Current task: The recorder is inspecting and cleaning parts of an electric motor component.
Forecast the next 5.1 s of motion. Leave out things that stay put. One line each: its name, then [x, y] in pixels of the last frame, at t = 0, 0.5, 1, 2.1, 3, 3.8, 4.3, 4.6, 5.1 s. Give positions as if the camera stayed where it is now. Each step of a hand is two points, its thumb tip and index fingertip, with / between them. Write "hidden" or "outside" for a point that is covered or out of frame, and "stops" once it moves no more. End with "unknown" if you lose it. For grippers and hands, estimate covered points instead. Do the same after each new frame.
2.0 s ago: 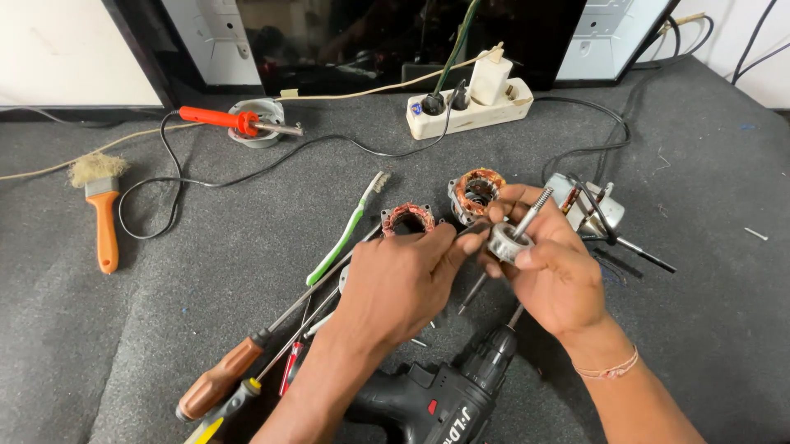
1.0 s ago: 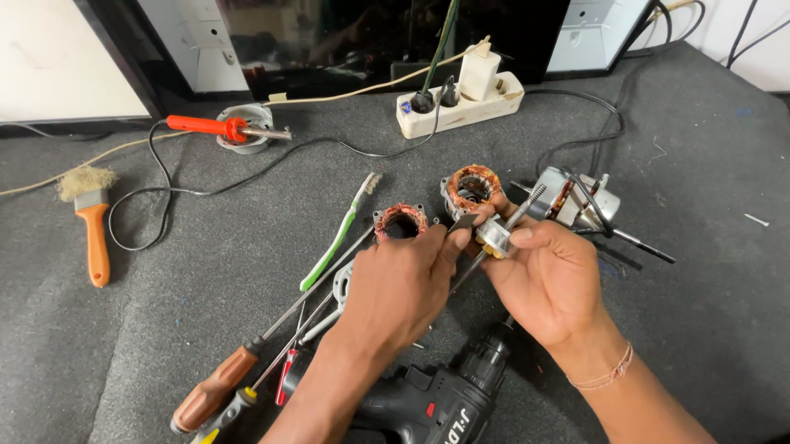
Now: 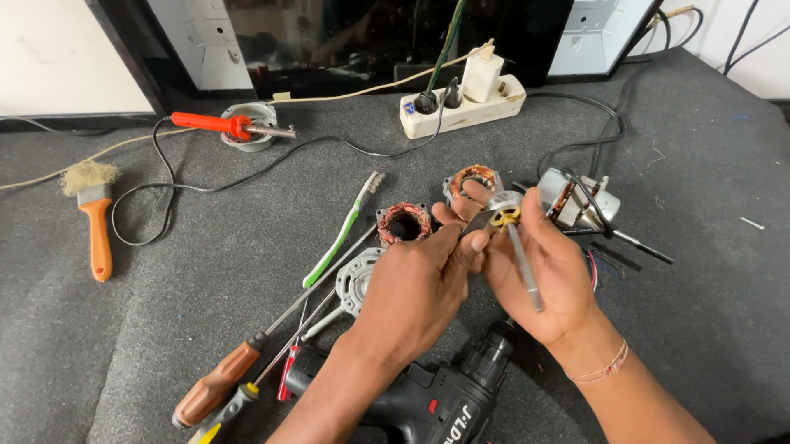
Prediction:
metal motor rotor with shaft: [505, 207] [508, 220] [508, 219] [505, 223] [527, 200] [509, 218] [493, 227] stops
flat metal cutter blade: [478, 223] [488, 242] hidden hidden [459, 239] hidden hidden hidden hidden
yellow plastic star washer: [506, 217] [516, 230] [518, 232] [525, 252] [498, 291] hidden hidden hidden hidden
left hand: [477, 242]/[463, 263] [473, 257]/[462, 261] [471, 266]/[469, 266] [469, 258]/[471, 272] [489, 279]/[465, 276] [487, 267]/[477, 247] [467, 262]/[461, 250] [460, 255]/[460, 256] [459, 253]/[451, 252]
right hand: [532, 192]/[471, 189] [524, 189]/[484, 196] [525, 189]/[488, 198] [522, 194]/[490, 203] [555, 177]/[528, 187] [545, 187]/[475, 207] [526, 202]/[486, 215] [530, 196]/[476, 216] [523, 201]/[467, 213]

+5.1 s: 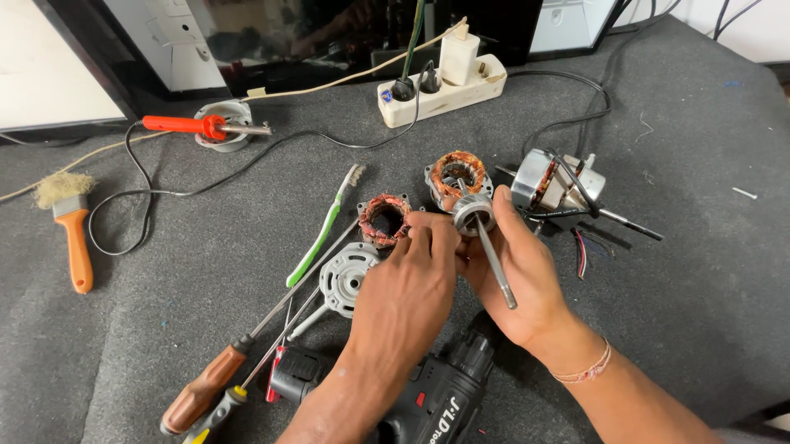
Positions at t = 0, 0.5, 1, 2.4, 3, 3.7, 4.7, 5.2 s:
left hand: [443, 244]/[436, 242] [436, 248]/[427, 221] [453, 260]/[452, 244] [443, 250]/[437, 224] [469, 272]/[471, 270] [453, 257]/[451, 258] [451, 259]/[460, 255] [447, 264]/[439, 261]
right hand: [506, 185]/[451, 202] [490, 197]/[462, 210] [499, 195]/[464, 208] [493, 188]/[453, 197] [494, 180]/[454, 199] [489, 196]/[470, 210] [495, 181]/[466, 200] [502, 188]/[448, 199]

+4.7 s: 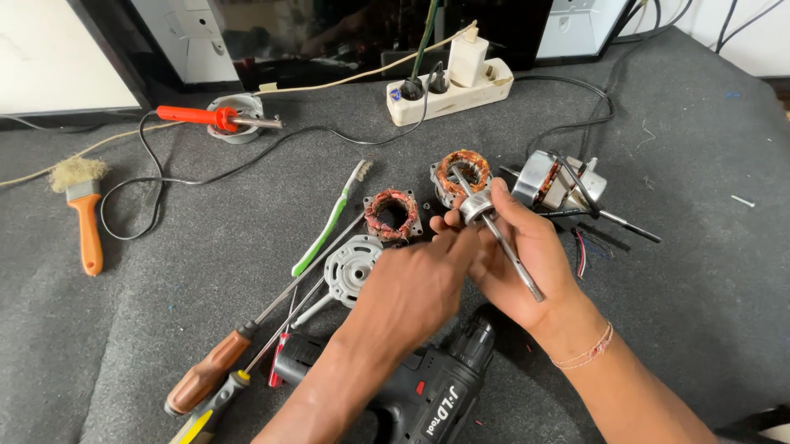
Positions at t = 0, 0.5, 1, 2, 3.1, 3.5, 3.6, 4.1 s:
metal motor rotor with shaft: [478, 207] [479, 206] [465, 209] [459, 207] [462, 214] stops
left hand: [453, 251]/[461, 248] [449, 257]/[441, 253] [444, 244]/[438, 234] [429, 242]/[426, 218] [428, 242]/[433, 233] [435, 246]/[442, 240] [430, 240]/[436, 232] [437, 242]/[443, 243]
right hand: [497, 177]/[469, 196] [504, 185]/[452, 194] [485, 195]/[448, 203] [480, 197]/[453, 198] [479, 198]/[456, 189] [482, 194]/[471, 197] [485, 196]/[471, 198] [485, 204]/[453, 186]

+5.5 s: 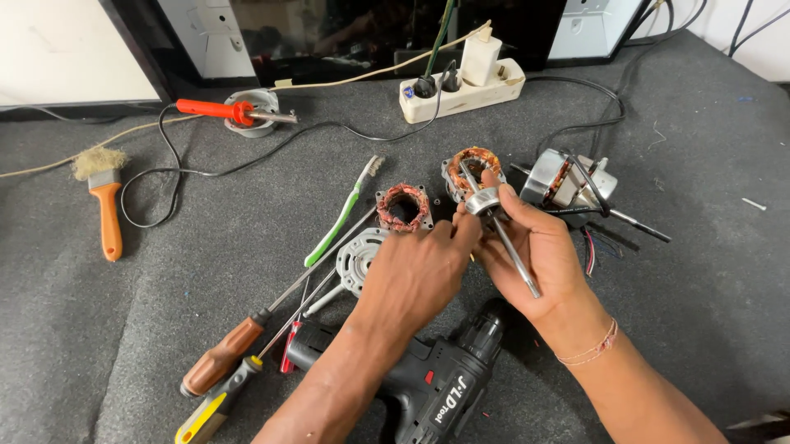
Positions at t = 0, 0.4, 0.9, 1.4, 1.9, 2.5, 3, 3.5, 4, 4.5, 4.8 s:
metal motor rotor with shaft: [484, 201] [477, 202] [479, 205] [481, 203] [481, 200] [483, 201] [488, 199] [490, 207] [491, 186] [487, 188] [481, 192]
left hand: [456, 230]/[461, 232] [456, 237]/[460, 238] [467, 235]/[465, 242] [471, 242]/[462, 249] [460, 237]/[460, 235] [461, 245]/[461, 234] [456, 246]/[455, 233] [484, 227]/[467, 232] [459, 226]/[462, 206] [449, 226]/[448, 196] [457, 230]/[447, 208]
right hand: [500, 186]/[485, 173] [504, 189]/[479, 181] [502, 179]/[480, 177] [504, 182]/[479, 180] [503, 178]/[483, 178] [503, 171]/[474, 171] [504, 171]/[481, 185] [506, 183]/[482, 185] [505, 173]/[478, 178] [508, 169]/[467, 184] [500, 166]/[471, 189]

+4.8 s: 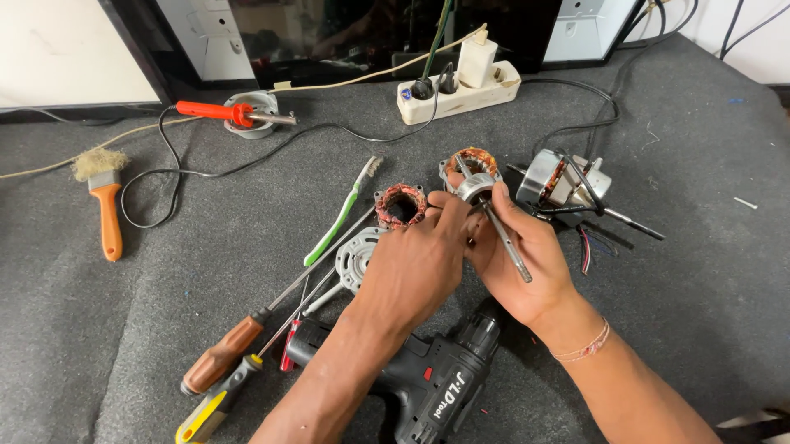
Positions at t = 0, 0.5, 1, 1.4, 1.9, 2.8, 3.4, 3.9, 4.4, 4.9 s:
left hand: [454, 229]/[445, 208] [461, 248]/[472, 239] [482, 253]/[467, 232] [501, 243]/[492, 246] [457, 223]/[464, 208] [468, 237]/[464, 230] [474, 240]/[472, 236] [469, 240]/[467, 236] [463, 240]/[470, 237] [460, 230]/[466, 233]
right hand: [496, 166]/[468, 188] [505, 171]/[466, 175] [500, 191]/[459, 160] [524, 173]/[463, 170] [523, 168]/[466, 174] [515, 176]/[464, 189] [515, 178]/[465, 188] [507, 180]/[460, 193] [510, 178]/[470, 196] [512, 177]/[469, 194]

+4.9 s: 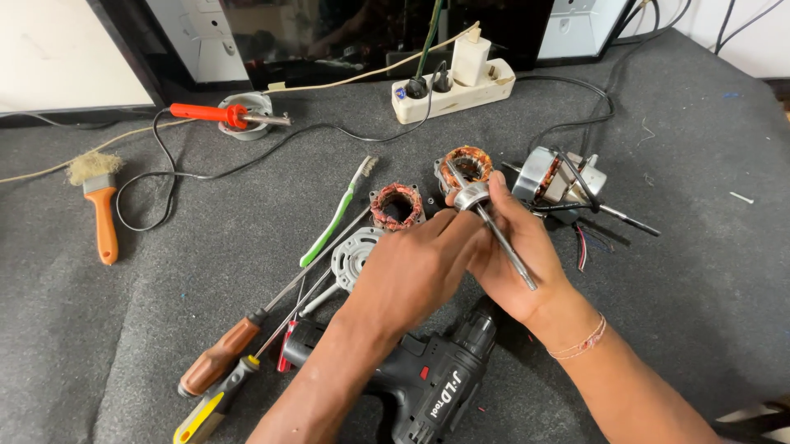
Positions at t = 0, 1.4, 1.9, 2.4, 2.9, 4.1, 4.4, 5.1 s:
left hand: [455, 229]/[461, 232] [455, 231]/[465, 231] [466, 239]/[461, 233] [485, 249]/[480, 248] [464, 233]/[470, 239] [464, 228]/[459, 220] [462, 229]/[461, 228] [461, 241]/[461, 248]
right hand: [506, 174]/[463, 193] [510, 177]/[476, 196] [505, 173]/[460, 196] [506, 176]/[463, 192] [501, 180]/[470, 194] [491, 184]/[452, 171] [502, 185]/[455, 187] [499, 187]/[462, 195]

